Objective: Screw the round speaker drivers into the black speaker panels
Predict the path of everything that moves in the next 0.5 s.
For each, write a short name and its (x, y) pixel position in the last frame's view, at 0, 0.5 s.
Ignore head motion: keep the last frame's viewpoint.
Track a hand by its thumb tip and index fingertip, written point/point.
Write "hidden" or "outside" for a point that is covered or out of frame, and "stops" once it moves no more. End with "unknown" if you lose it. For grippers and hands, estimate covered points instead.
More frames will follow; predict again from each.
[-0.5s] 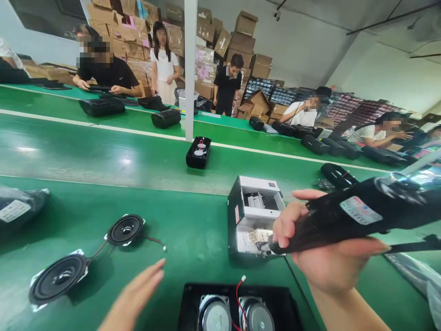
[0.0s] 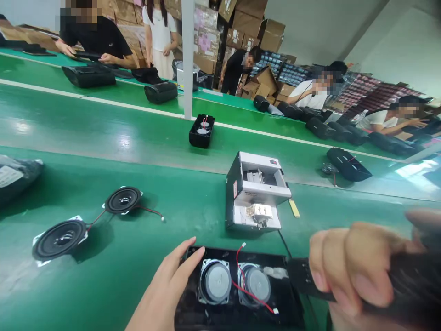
black electric screwdriver: (337, 211) (313, 246)
black speaker panel with two drivers: (236, 290) (224, 287)
left hand: (208, 318)/(202, 252) outside/(213, 282)

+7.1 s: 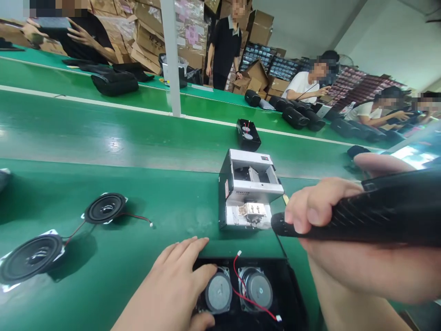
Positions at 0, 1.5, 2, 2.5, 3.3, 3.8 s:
black electric screwdriver: (369, 213) (333, 234) (324, 229) (310, 227) (292, 251) (417, 247)
left hand: (198, 314)/(214, 275) (202, 311)/(215, 277) (200, 309)/(218, 283) (208, 306)/(219, 279) (211, 305)/(217, 283) (211, 316)/(220, 273)

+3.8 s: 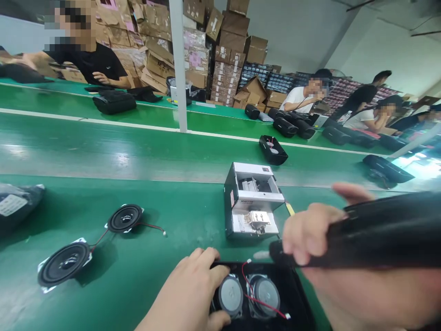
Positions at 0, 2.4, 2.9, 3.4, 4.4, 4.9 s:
black electric screwdriver: (369, 234) hidden outside hidden (281, 232) (261, 219)
black speaker panel with two drivers: (248, 296) (253, 305) (250, 304) (253, 302) (257, 298) (255, 295)
left hand: (223, 320)/(229, 279) (229, 315)/(232, 289) (222, 330)/(225, 271) outside/(205, 254) outside/(216, 249) outside/(217, 247)

